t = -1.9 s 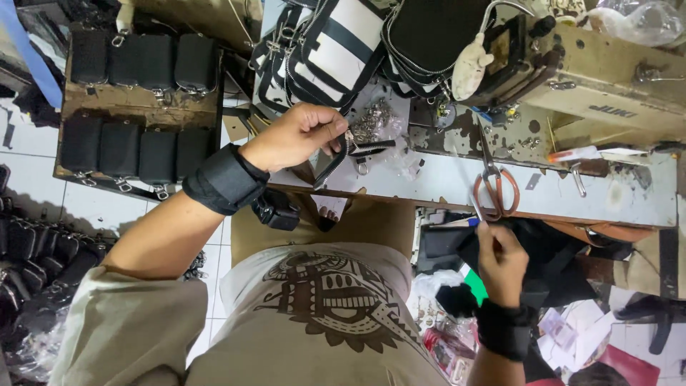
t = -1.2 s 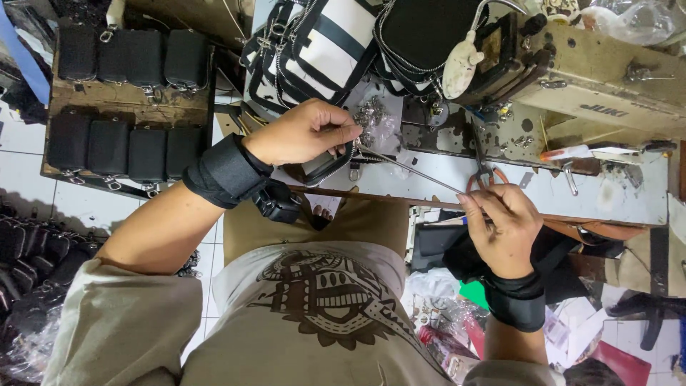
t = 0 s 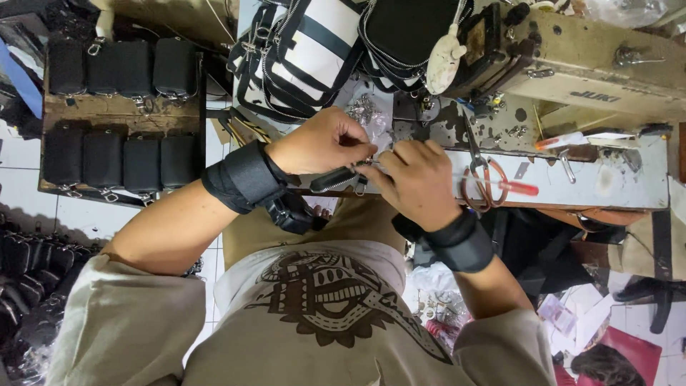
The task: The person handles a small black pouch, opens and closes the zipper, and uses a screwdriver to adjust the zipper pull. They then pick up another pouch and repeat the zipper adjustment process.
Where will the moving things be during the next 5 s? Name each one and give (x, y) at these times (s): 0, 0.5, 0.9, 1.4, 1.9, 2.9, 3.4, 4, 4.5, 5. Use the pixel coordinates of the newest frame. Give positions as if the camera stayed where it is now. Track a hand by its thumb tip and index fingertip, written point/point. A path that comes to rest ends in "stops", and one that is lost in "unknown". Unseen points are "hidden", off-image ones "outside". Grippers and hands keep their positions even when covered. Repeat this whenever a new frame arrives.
small black zippered pouch: (333, 179) (344, 155) (353, 149) (376, 152) (369, 115) (368, 124) (367, 128) (366, 148) (354, 174) (347, 180)
long red-handled screwdriver: (477, 181) (466, 192) (464, 187) (495, 181) (485, 179) (470, 175) (470, 177) (482, 184) (479, 182) (480, 174)
left hand: (370, 149)/(368, 159) (353, 113)/(352, 123) (365, 105)/(358, 118) (405, 136)/(397, 113) (382, 133)/(378, 53) (381, 151)/(387, 78) (373, 191)/(375, 73) (366, 190)/(374, 95) (373, 144)/(391, 127) (362, 155)/(372, 135)
right hand: (369, 164)/(384, 163) (354, 181)/(376, 190) (355, 177)/(376, 187) (376, 151)/(400, 164) (367, 168)/(390, 175) (367, 165)/(384, 168) (365, 166)/(385, 172) (382, 162)/(401, 176) (376, 158)/(396, 173) (369, 154)/(394, 167)

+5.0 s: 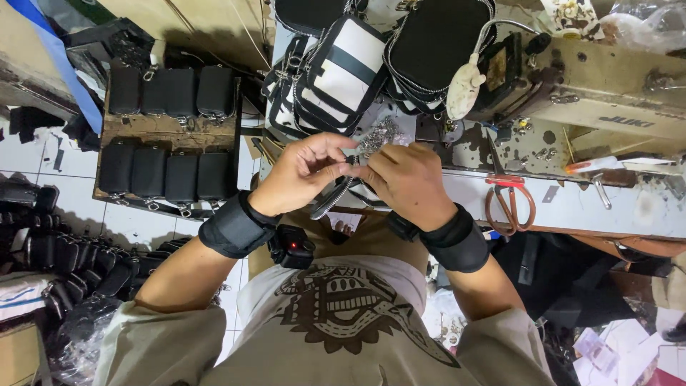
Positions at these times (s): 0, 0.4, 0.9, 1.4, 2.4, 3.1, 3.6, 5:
small black zippered pouch: (333, 193) (328, 190) (336, 200) (338, 209) (337, 217) (337, 219) (334, 220) (347, 225)
long red-handled screwdriver: (469, 177) (453, 196) (430, 213) (424, 221) (420, 223) (417, 219) stops
left hand: (348, 167)/(356, 145) (341, 167)/(342, 151) (342, 176)/(342, 167) (348, 176)/(346, 180) (344, 176)/(345, 181) (342, 181)/(342, 190) (338, 181)/(339, 192) (342, 179)/(344, 202)
right hand: (353, 166)/(380, 175) (354, 184)/(370, 182) (346, 184)/(356, 185) (348, 190)/(355, 195) (349, 195)/(357, 203) (354, 193)/(354, 184) (361, 195)/(354, 192) (349, 200)/(353, 202)

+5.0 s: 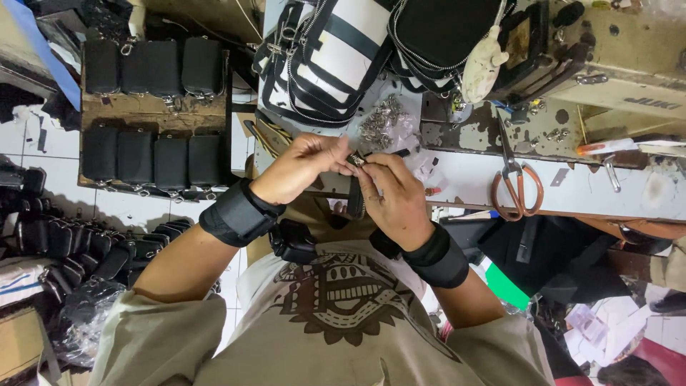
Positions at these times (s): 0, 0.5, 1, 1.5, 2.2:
left hand: (351, 145)/(354, 170) (356, 161)/(357, 165) (349, 149)/(353, 158) stops

